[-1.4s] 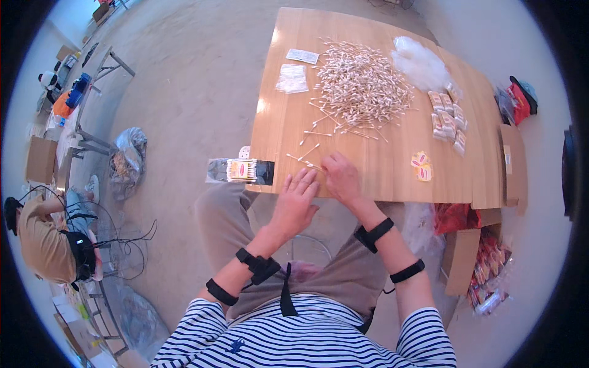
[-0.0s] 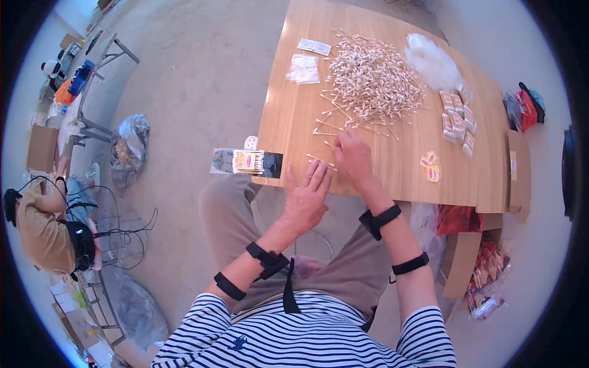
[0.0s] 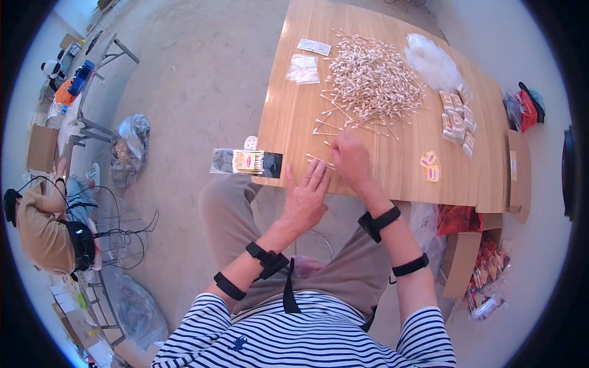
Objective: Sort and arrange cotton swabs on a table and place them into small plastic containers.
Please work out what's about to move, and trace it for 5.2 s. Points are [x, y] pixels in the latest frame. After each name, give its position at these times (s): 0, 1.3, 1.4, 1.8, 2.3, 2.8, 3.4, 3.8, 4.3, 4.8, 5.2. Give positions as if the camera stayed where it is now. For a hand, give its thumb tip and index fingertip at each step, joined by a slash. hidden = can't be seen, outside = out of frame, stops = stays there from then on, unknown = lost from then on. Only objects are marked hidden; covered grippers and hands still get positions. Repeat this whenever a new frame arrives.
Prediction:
small bunch of cotton swabs: [320, 163] [314, 160] [314, 161] [310, 160] [308, 158] [313, 159] [318, 164] stops
wooden cotton swab: [332, 146] [315, 151] [315, 151] [311, 152] [310, 152] hidden hidden hidden hidden hidden hidden
wooden cotton swab: [326, 134] [326, 134] [326, 134] [326, 134] [326, 134] [326, 134] [317, 126] [318, 144] [321, 148] [319, 152] [317, 153]
right hand: [333, 149]/[335, 147] [325, 144]/[326, 140] [325, 144]/[326, 141] [323, 144]/[323, 144] [322, 146]/[320, 145] [326, 153]/[328, 150] [330, 126]/[329, 121] [330, 145]/[329, 144] [333, 149]/[333, 149] stops

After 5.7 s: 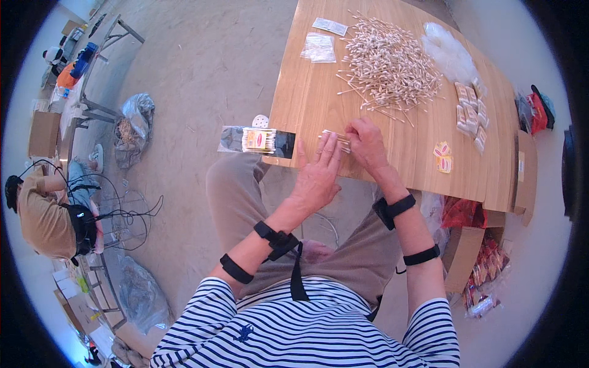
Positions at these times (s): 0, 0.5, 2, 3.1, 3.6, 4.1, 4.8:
left hand: [336, 188]/[338, 144] [332, 183]/[326, 138] [332, 182]/[332, 136] [335, 185]/[332, 153] [341, 182]/[339, 148] [349, 179]/[340, 142] [352, 184]/[338, 138]
right hand: [350, 133]/[350, 132] [353, 135]/[353, 133] [369, 139]/[379, 119] [359, 129]/[362, 129] [357, 130]/[361, 129] [357, 129]/[361, 129] [358, 123]/[362, 123]

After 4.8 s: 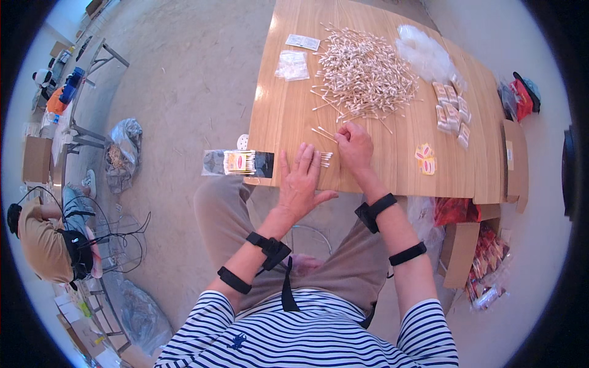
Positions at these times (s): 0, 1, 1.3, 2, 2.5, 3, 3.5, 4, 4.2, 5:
wooden cotton swab: hidden [324, 108] [316, 125] [317, 131] [325, 141] [326, 141] hidden hidden hidden hidden
wooden cotton swab: hidden hidden hidden [334, 111] [332, 117] [329, 135] hidden hidden hidden hidden
right hand: [337, 135]/[341, 136] [333, 108]/[333, 105] [334, 123]/[334, 122] [325, 136]/[326, 134] [343, 125]/[346, 127] [342, 144]/[344, 143] [332, 145]/[334, 144] [332, 122]/[338, 124] [329, 118]/[333, 120] [331, 126]/[335, 124]

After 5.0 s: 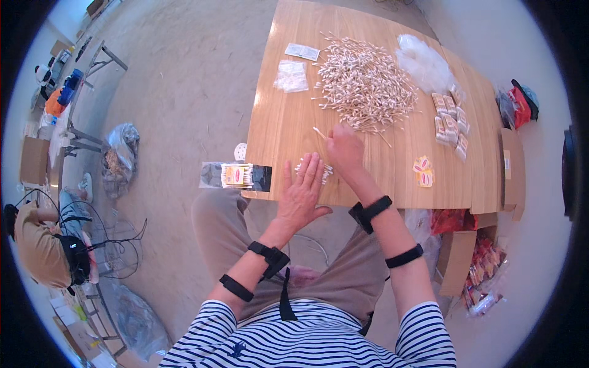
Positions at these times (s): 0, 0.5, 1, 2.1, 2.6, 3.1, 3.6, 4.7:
right hand: [329, 139]/[333, 136] [329, 136]/[333, 134] [328, 158]/[328, 156] [322, 150]/[324, 149] [324, 156]/[323, 155] [355, 158]/[355, 154] [375, 129]/[384, 119] [372, 151]/[372, 148]

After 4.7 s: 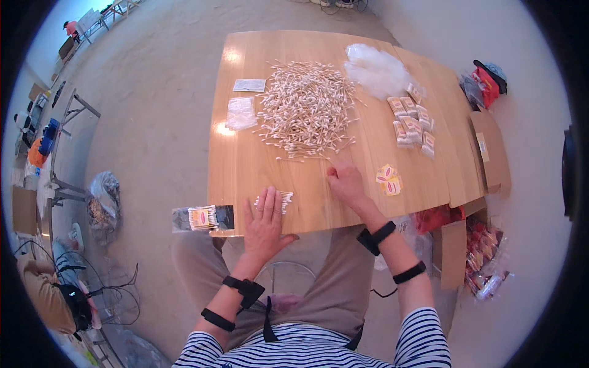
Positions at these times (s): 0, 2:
right hand: [333, 170]/[333, 167] [325, 173]/[306, 180]

